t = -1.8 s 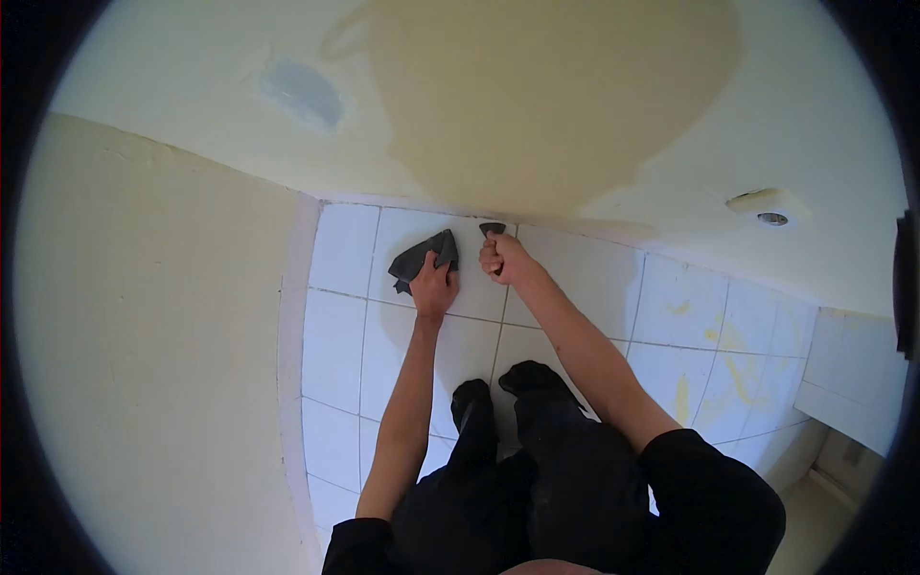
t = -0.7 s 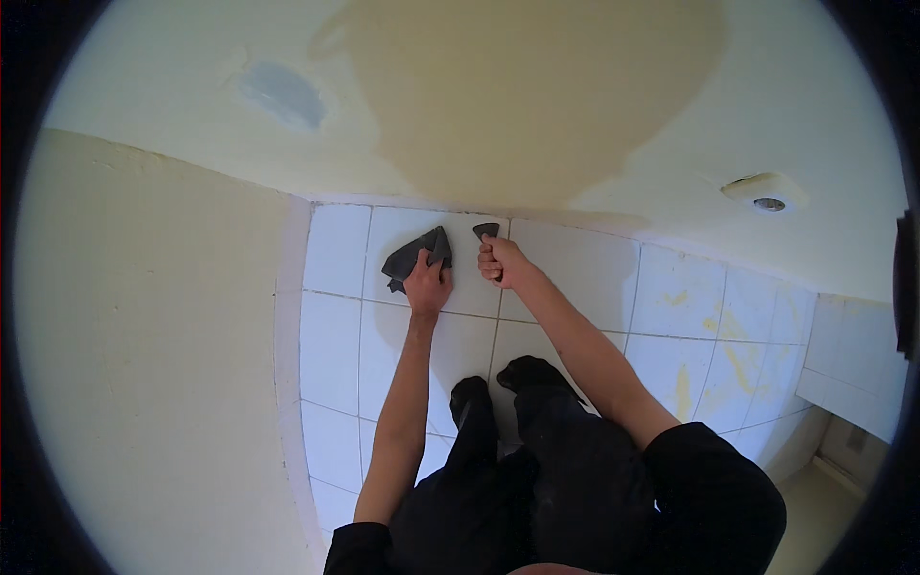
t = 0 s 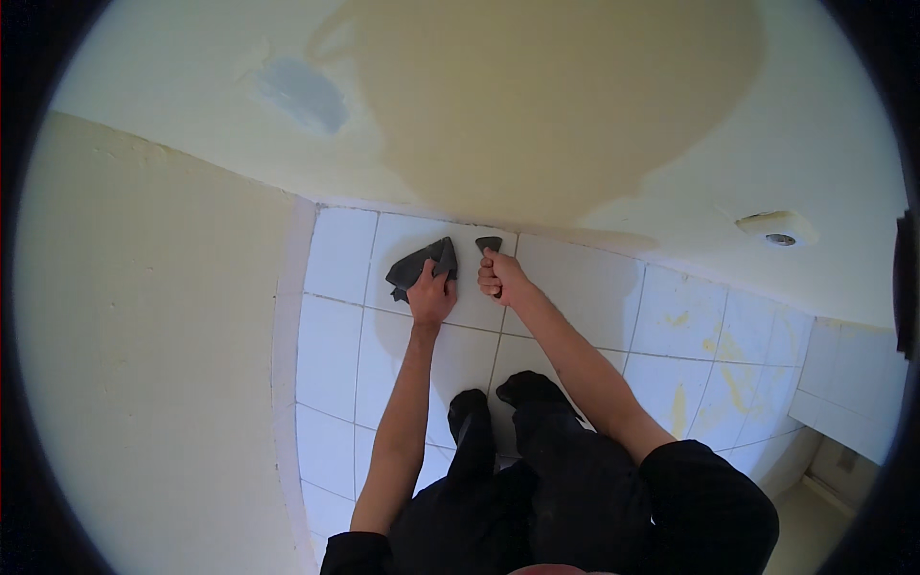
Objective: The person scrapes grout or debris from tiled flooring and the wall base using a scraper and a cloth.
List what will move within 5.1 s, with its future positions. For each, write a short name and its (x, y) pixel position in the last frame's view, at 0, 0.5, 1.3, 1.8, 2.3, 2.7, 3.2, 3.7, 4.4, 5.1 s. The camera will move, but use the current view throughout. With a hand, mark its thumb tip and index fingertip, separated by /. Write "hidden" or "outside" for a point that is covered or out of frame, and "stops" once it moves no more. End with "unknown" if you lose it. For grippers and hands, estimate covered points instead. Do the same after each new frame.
dark gray cloth: (421, 266) (421, 268) (422, 262) (421, 266) (422, 266) (422, 265) (423, 266) (475, 255) (505, 248) (548, 267)
metal scraper with dark handle: (490, 253) (505, 248) (508, 245) (505, 248) (506, 248) (484, 245) (476, 243) (575, 330) (578, 333) (600, 347)
left hand: (447, 282)/(446, 273) (447, 283)/(447, 273) (450, 282)/(445, 273) (448, 281)/(445, 273) (446, 281)/(445, 271) (447, 281)/(446, 269) (448, 282)/(446, 270) (503, 256)/(498, 252) (520, 261)/(512, 258) (575, 280)/(571, 279)
right hand: (485, 248)/(492, 264) (499, 247)/(503, 259) (505, 242)/(509, 256) (499, 240)/(503, 256) (500, 241)/(500, 261) (480, 238)/(485, 254) (474, 238)/(472, 257) (577, 330)/(574, 352) (574, 335)/(577, 356) (592, 346)/(595, 367)

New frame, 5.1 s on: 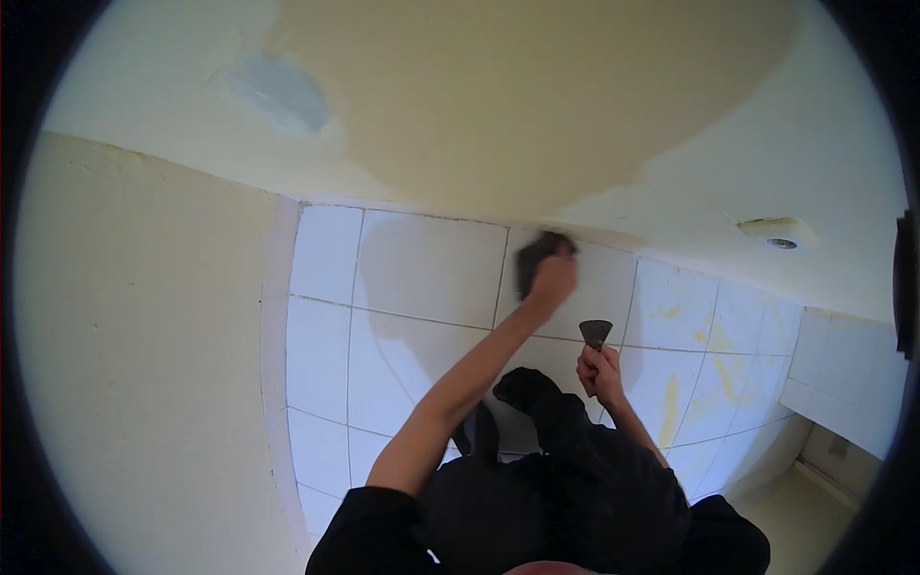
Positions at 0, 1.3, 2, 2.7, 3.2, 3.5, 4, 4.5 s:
dark gray cloth: (540, 260) (371, 280) (388, 289) stops
metal scraper with dark handle: (597, 342) (498, 264) (481, 239) (481, 237) (477, 237) (475, 236) stops
left hand: (568, 272)/(564, 272) (401, 299)/(402, 288) (411, 308)/(411, 298) stops
right hand: (589, 342)/(592, 362) (500, 268)/(503, 286) (473, 236)/(478, 249) (475, 228)/(482, 242) (471, 227)/(479, 242) (467, 228)/(476, 242) stops

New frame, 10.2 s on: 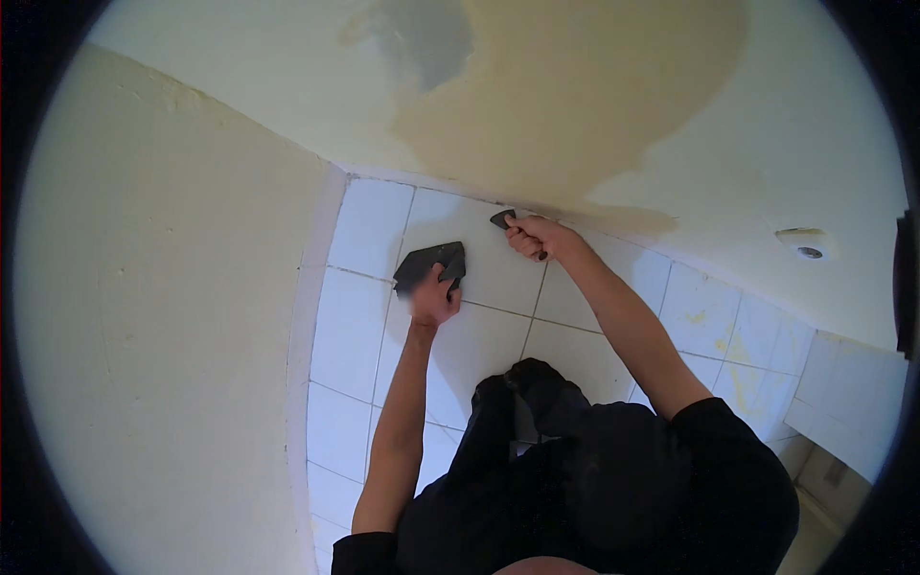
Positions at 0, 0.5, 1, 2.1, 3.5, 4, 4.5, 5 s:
dark gray cloth: (430, 266) (434, 266) (416, 227) (450, 231) (549, 257) (696, 353) (431, 238) (394, 253)
metal scraper with dark handle: (510, 226) (505, 219) (559, 288) (587, 336) (564, 350) (671, 374) (565, 272) (548, 233)
left hand: (453, 289)/(453, 277) (459, 288)/(459, 277) (440, 214)/(432, 215) (484, 238)/(479, 241) (574, 277)/(569, 276) (684, 364)/(683, 361) (436, 245)/(433, 237) (419, 261)/(416, 252)
right hand: (506, 214)/(520, 228) (497, 209)/(510, 222) (560, 273)/(566, 301) (583, 342)/(600, 358) (580, 360)/(552, 345) (680, 395)/(674, 354) (574, 288)/(570, 259) (554, 246)/(546, 222)

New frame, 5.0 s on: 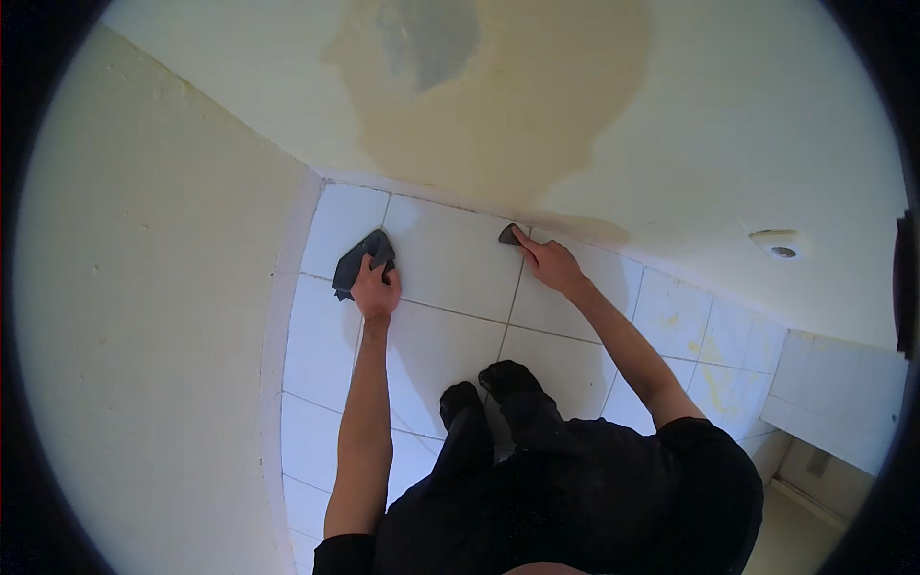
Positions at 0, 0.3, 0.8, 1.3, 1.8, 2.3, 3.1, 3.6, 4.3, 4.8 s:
metal scraper with dark handle: (517, 240) (515, 237) (511, 233) (514, 233) (514, 234) (512, 234) stops
right hand: (524, 252)/(516, 229) (523, 248)/(512, 227) (520, 246)/(504, 226) (521, 242)/(507, 225) (521, 244)/(509, 225) (516, 243)/(503, 223) (522, 245)/(508, 225) (518, 242)/(504, 222) stops

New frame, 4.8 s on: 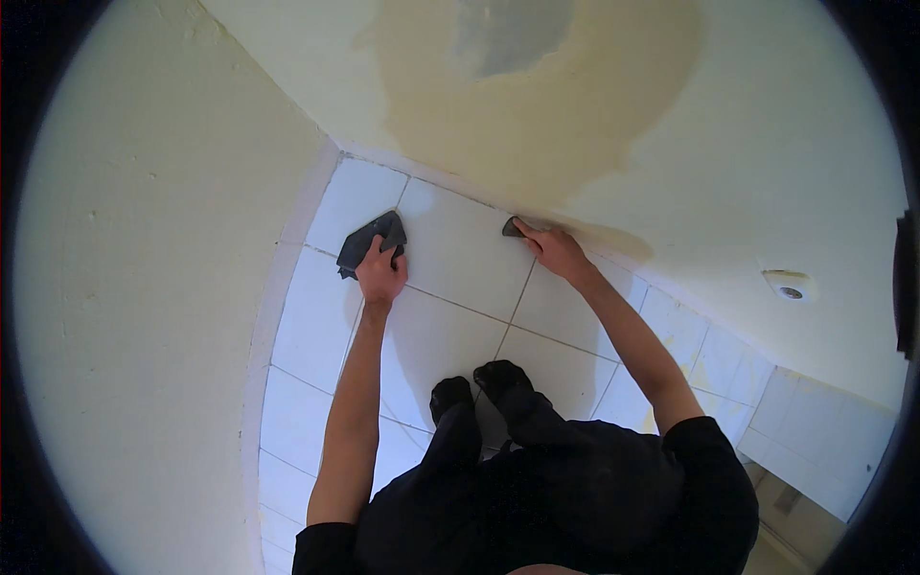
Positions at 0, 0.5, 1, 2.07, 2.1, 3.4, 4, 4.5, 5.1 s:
metal scraper with dark handle: (520, 231) (516, 231) (507, 226) (510, 227) (510, 227) (499, 221) stops
right hand: (525, 242)/(515, 222) (524, 242)/(514, 223) (514, 235)/(504, 215) (516, 236)/(506, 219) (516, 237)/(506, 221) (506, 232)/(498, 214) stops

